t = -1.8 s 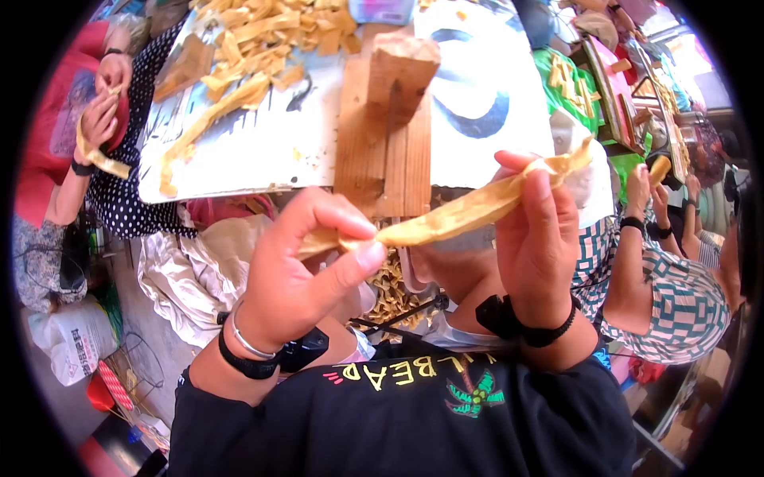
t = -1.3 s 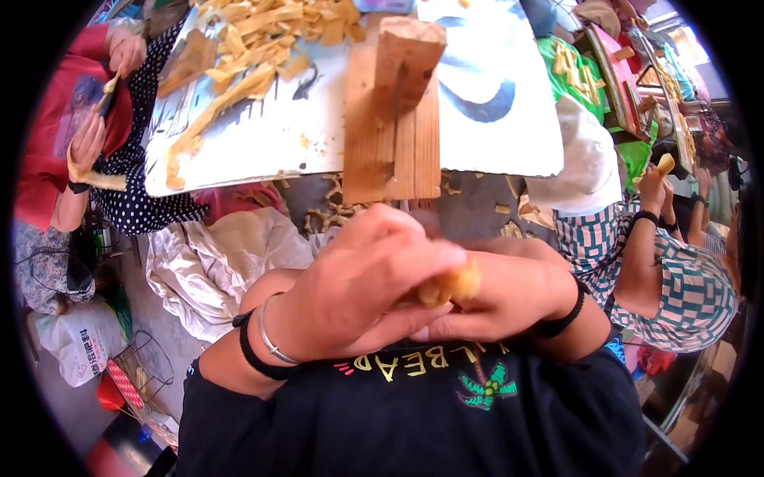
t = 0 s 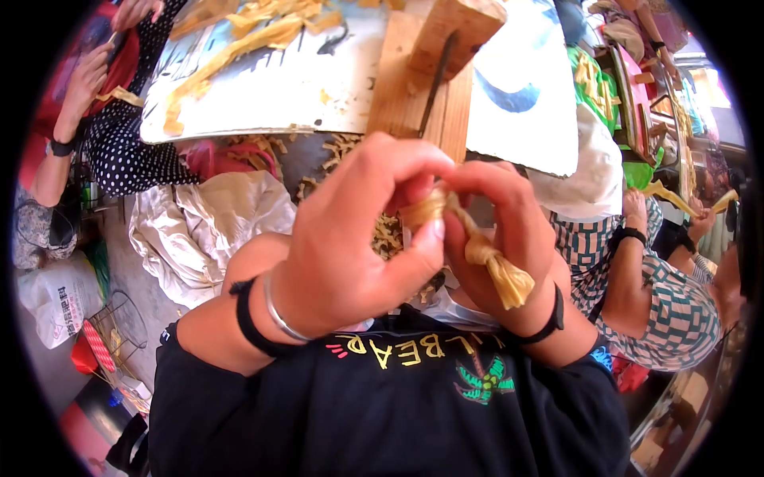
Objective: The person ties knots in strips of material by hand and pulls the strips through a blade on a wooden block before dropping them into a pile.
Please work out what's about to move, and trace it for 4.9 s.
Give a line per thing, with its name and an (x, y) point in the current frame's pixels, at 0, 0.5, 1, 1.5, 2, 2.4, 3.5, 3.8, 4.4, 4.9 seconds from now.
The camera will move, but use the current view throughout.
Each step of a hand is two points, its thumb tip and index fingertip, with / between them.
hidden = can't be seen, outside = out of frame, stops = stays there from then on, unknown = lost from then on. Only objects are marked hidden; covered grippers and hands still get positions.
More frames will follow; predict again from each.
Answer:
short yellow tofu skin strip: (463, 224) (493, 256) (495, 198) (437, 136) (430, 106) (434, 225) hidden hidden hidden hidden
left hand: (429, 230)/(443, 169) (449, 234)/(420, 234) (414, 217)/(396, 208) (390, 146)/(387, 121) (403, 94)/(385, 92) (364, 128)/(353, 97) (266, 83)/(255, 85) stops
right hand: (441, 207)/(449, 180) (446, 235)/(447, 200) (524, 183)/(525, 164) (483, 136)/(497, 123) (446, 104)/(463, 104) (483, 212)/(511, 172) (521, 155)/(552, 157) (521, 157)/(549, 154) (522, 156)/(555, 159) (521, 154)/(555, 158)

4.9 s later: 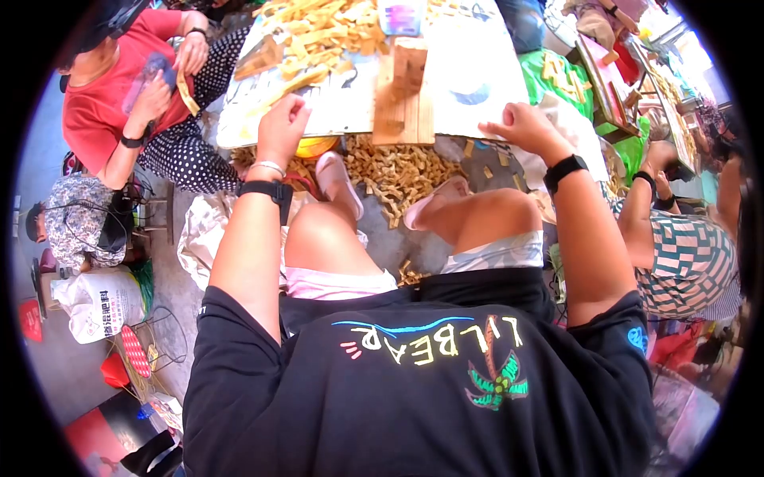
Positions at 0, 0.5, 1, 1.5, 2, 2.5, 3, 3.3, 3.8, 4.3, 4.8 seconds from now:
bunch of long yellow tofu skin strips: hidden hidden hidden hidden hidden hidden (265, 214) (265, 214) (267, 222) (246, 227) (238, 260)
crumpled white cloth: (205, 233) (205, 233) (205, 233) (247, 244) (259, 242) (253, 253) (235, 261) (235, 255) (225, 256) stops
left hand: (310, 105)/(302, 108) (310, 107)/(303, 108) (313, 107)/(305, 108) (308, 238)/(308, 236) (335, 241)/(335, 239) (302, 254)/(303, 250) (280, 285)/(282, 274) (280, 273)/(281, 264) (284, 247)/(286, 241) (242, 257)/(242, 242) (236, 269)/(226, 257)
right hand: (482, 128)/(514, 129) (481, 127)/(514, 129) (481, 126)/(514, 130) (486, 124)/(516, 125) (513, 119)/(522, 121) (484, 143)/(498, 162) (500, 161)/(508, 170) (497, 172)/(504, 177) (508, 180)/(509, 179) (493, 179)/(505, 191) (504, 193)/(514, 205)

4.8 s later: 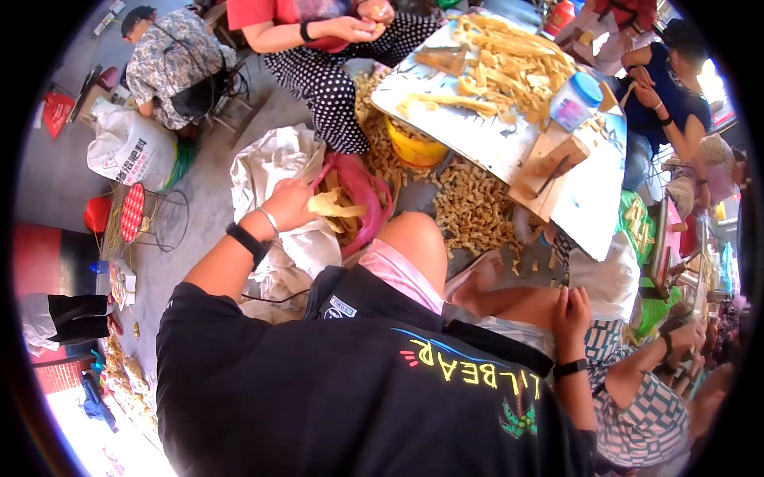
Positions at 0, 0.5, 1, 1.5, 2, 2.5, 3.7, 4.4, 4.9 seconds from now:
bunch of long yellow tofu skin strips: (334, 207) (321, 153) (498, 152) (537, 298) (413, 240) (569, 251) (512, 266) (552, 293) (492, 280)
left hand: (314, 212)/(311, 195) (358, 84)/(317, 122) outside/(562, 8) (353, 214)/(355, 207) (256, 21)/outside (393, 232)/(453, 72) (358, 200)/(359, 200) (547, 279)/(551, 270) (521, 195)/(530, 212)
right hand: (567, 289)/(569, 302) (526, 270)/(538, 270) (427, 170)/(412, 201) unknown

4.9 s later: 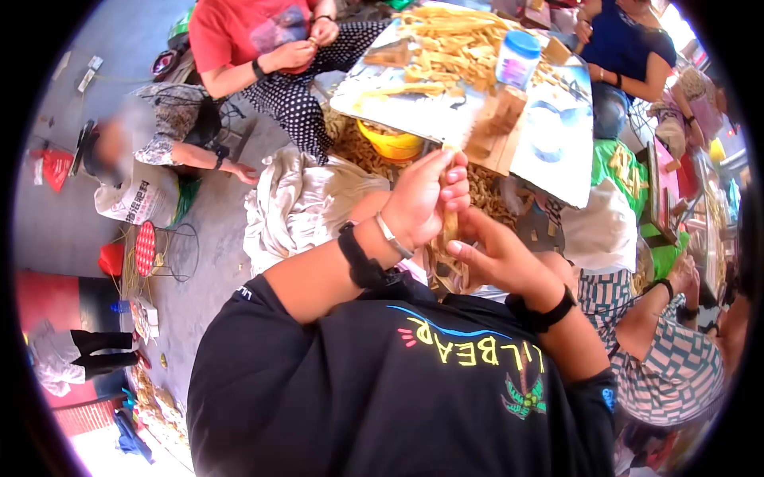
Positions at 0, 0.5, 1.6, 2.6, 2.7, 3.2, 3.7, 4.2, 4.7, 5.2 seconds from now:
bunch of long yellow tofu skin strips: (450, 238) (478, 241) (425, 181) stops
long yellow tofu skin strip: hidden hidden (508, 230) (532, 173) (530, 174) (504, 192) (503, 189) (512, 180) (512, 189) (519, 171)
left hand: (448, 149)/(460, 162) (357, 152)/(364, 157) (512, 193)/(530, 184) (499, 190)/(500, 204) (497, 192)/(494, 207) (482, 170)/(478, 173) (495, 192)/(491, 187) (488, 180)/(495, 170) (494, 178)/(496, 175) (500, 180)/(498, 159)
right hand: (450, 246)/(447, 221) (606, 316)/(588, 327) (572, 215)/(555, 231) (538, 163)/(524, 166) (544, 159)/(533, 157) (532, 180)/(529, 199) (497, 189)/(490, 205) (501, 185)/(496, 182) (494, 183)/(507, 189) (530, 167)/(516, 163)

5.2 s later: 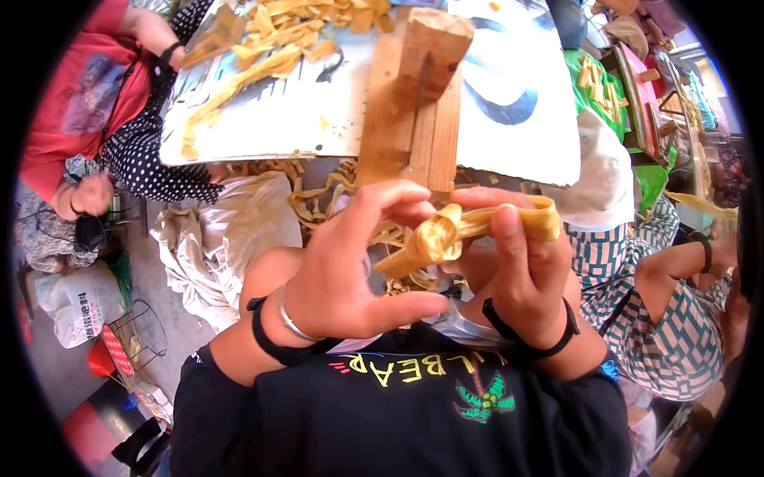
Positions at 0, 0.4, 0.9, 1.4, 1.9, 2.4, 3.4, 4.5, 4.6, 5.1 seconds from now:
long yellow tofu skin strip: (477, 223) (452, 227) (448, 228) (420, 261) (423, 246) (410, 125) (439, 228) (470, 274) (482, 261) (489, 210)
left hand: (437, 265)/(424, 204) (404, 248)/(421, 219) (385, 250)/(377, 235) (416, 291)/(426, 226) (404, 254)/(402, 239) (386, 133)/(377, 125) (389, 202)/(386, 164) (407, 255)/(415, 201) (413, 263)/(416, 212) (408, 254)/(405, 252)
right hand: (500, 208)/(467, 195) (483, 203)/(451, 198) (560, 165)/(554, 208) (436, 257)/(434, 274) (437, 240)/(436, 239) (442, 120)/(450, 113) (548, 170)/(506, 177) (420, 263)/(434, 252) (437, 237)/(450, 225) (518, 179)/(503, 161)

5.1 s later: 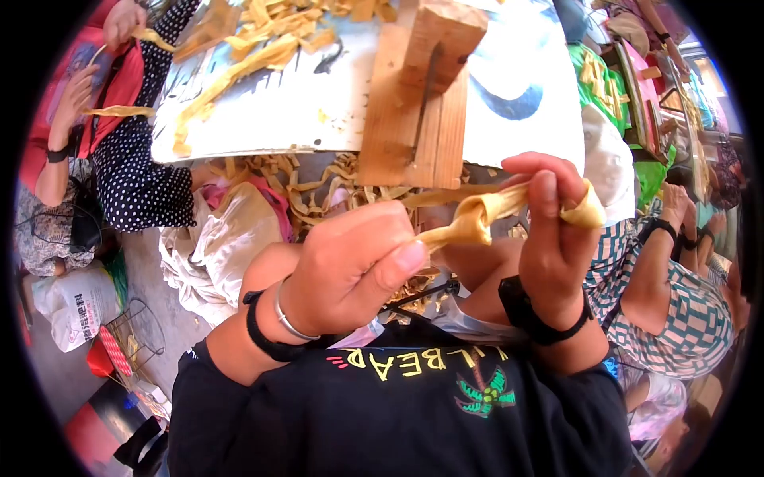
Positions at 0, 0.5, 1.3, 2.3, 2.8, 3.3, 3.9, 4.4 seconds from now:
long yellow tofu skin strip: (501, 205) (464, 222) (465, 235) (445, 200) (428, 328) (502, 216) (497, 263) (489, 234)
left hand: (416, 252)/(412, 249) (409, 243)/(429, 211) (441, 266)/(431, 215) (418, 183)/(412, 129) (472, 285)/(473, 243) (449, 288)/(429, 271) (432, 274)/(424, 226) (396, 278)/(392, 286)
right hand: (531, 173)/(516, 154) (476, 208)/(471, 228) (430, 264)/(446, 201) (415, 228)/(404, 177) (420, 361)/(416, 324) (458, 225)/(438, 215) (433, 240)/(453, 218) (504, 215)/(480, 183)

